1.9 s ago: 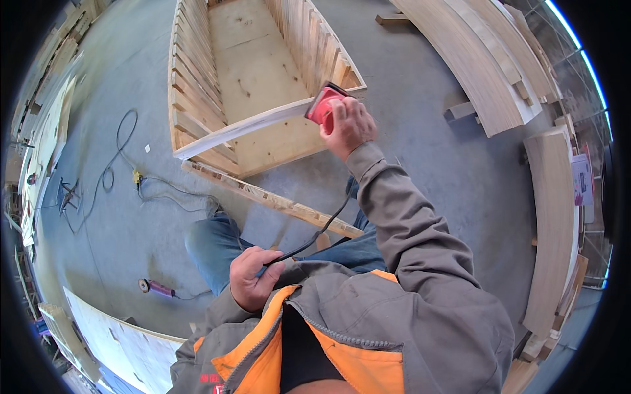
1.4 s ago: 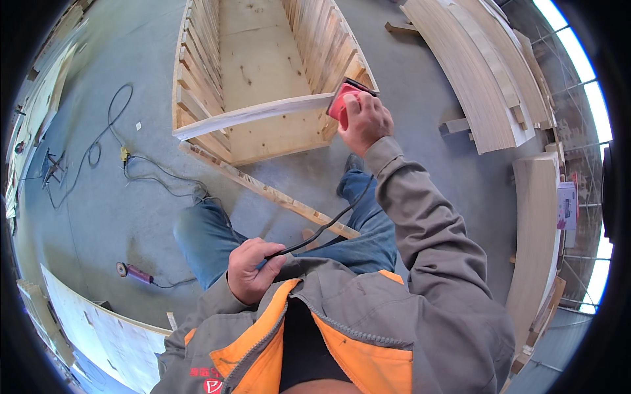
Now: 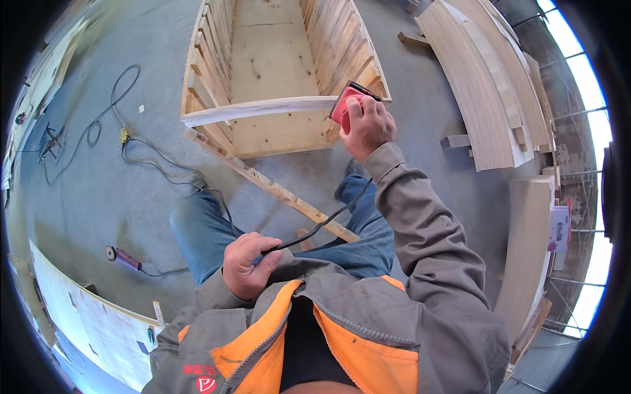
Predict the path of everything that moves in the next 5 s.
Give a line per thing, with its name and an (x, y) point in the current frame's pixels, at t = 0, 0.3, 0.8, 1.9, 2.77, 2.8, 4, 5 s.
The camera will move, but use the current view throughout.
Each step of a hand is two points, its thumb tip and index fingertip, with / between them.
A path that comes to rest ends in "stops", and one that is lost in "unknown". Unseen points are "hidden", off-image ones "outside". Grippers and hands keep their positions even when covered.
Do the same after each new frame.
red electric palm sander: (351, 104) (351, 105) (347, 104) (398, 133) (410, 145) (410, 145) hidden (407, 149)
left hand: (281, 256)/(279, 245) (281, 256)/(280, 245) (280, 256)/(279, 245) (322, 109)/(324, 100) (320, 100)/(321, 98) (320, 100)/(321, 98) (327, 123)/(319, 105) (330, 135)/(326, 109)
right hand: (344, 127)/(348, 102) (344, 127)/(349, 102) (343, 126)/(349, 103) (396, 149)/(415, 128) (409, 158)/(428, 141) (409, 158)/(428, 141) unknown

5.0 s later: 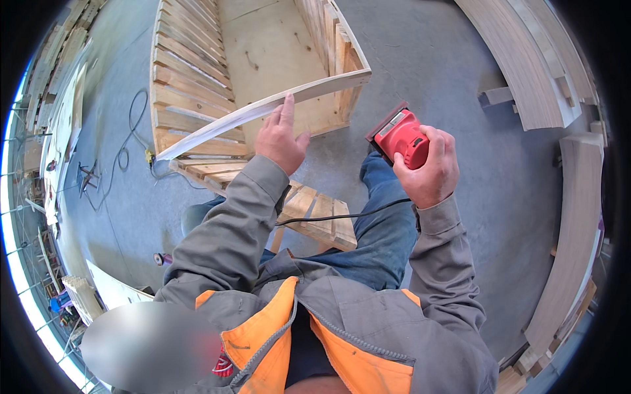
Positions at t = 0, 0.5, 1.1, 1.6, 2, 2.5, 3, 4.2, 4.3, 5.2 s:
red electric palm sander: (400, 137) (391, 128) (286, 126) (282, 121) (273, 124) (278, 122) (277, 120) (278, 120) (303, 110) (255, 139)
left hand: (306, 132)/(294, 104) (283, 112)/(288, 114) (281, 198)/(266, 170) (288, 165)/(270, 141) (277, 166)/(264, 144) (276, 161)/(267, 139) (274, 160)/(265, 139) (275, 161)/(266, 139) (293, 152)/(287, 128) (248, 226)/(229, 200)
right hand: (405, 153)/(424, 128) (395, 142)/(421, 118) (299, 128)/(319, 123) (293, 122)/(309, 124) (281, 124)/(305, 127) (282, 125)/(308, 127) (284, 123)/(306, 126) (286, 124)/(307, 127) (311, 116)/(329, 122) (270, 145)/(294, 131)

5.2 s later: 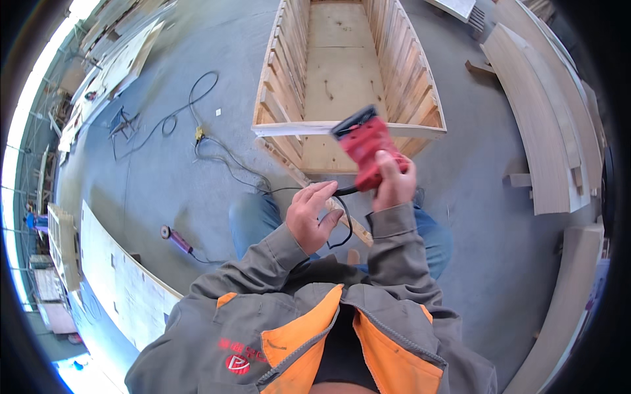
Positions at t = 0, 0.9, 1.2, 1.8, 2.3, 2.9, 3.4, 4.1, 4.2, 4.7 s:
red electric palm sander: (368, 145) (411, 197) (338, 205) (311, 191) (326, 207) (291, 177) (288, 171) (278, 164) (276, 163) (271, 166)
left hand: (335, 211)/(332, 182) (321, 225)/(321, 212) (317, 216)/(319, 204) (307, 217)/(311, 211) (292, 212)/(296, 206) (284, 208)/(289, 202) (278, 205)/(284, 201) (275, 205)/(281, 200) (279, 207)/(283, 201) (321, 236)/(324, 223)
right hand: (385, 151)/(394, 151) (430, 205)/(441, 189) (343, 207)/(360, 171) (312, 195)/(319, 158) (329, 211)/(334, 172) (290, 176)/(295, 141) (289, 170)/(293, 137) (279, 162)/(283, 129) (275, 161)/(281, 128) (270, 164)/(280, 137)

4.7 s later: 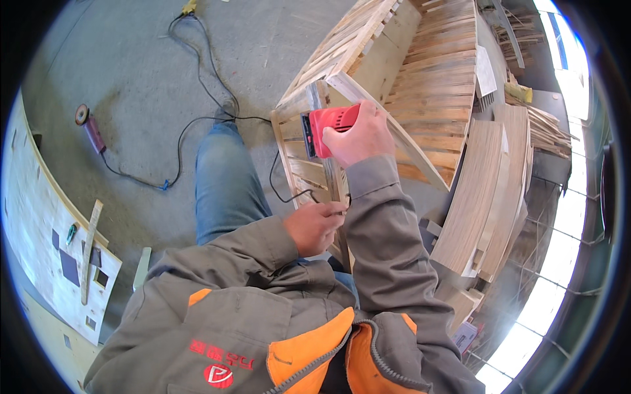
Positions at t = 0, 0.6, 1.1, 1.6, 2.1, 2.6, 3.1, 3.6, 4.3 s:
red electric palm sander: (330, 130) (345, 180) (374, 217) (414, 220) (404, 223) (397, 219) (397, 220) (416, 276) (411, 315)
small wooden stool: hidden hidden hidden (282, 243) (276, 272) (254, 282) (251, 278) (271, 283) (271, 283)
slatted wooden end panel: (313, 172) (313, 172) (313, 172) (313, 172) (313, 172) (313, 172) (313, 172) (313, 172) (324, 197)
left hand: (331, 228)/(344, 219) (304, 205)/(310, 205) (296, 206)/(295, 199) (288, 261)/(281, 253) (291, 273)/(273, 275) (267, 284)/(250, 289) (256, 277)/(243, 278) (306, 227)/(306, 216) (340, 267)/(343, 257)
right hand: (335, 129)/(363, 109) (351, 180)/(374, 162) (382, 219)/(404, 205) (422, 223)/(432, 214) (416, 225)/(422, 218) (410, 220)/(415, 215) (406, 223)/(417, 216) (422, 283)/(440, 274) (415, 323)/(429, 320)

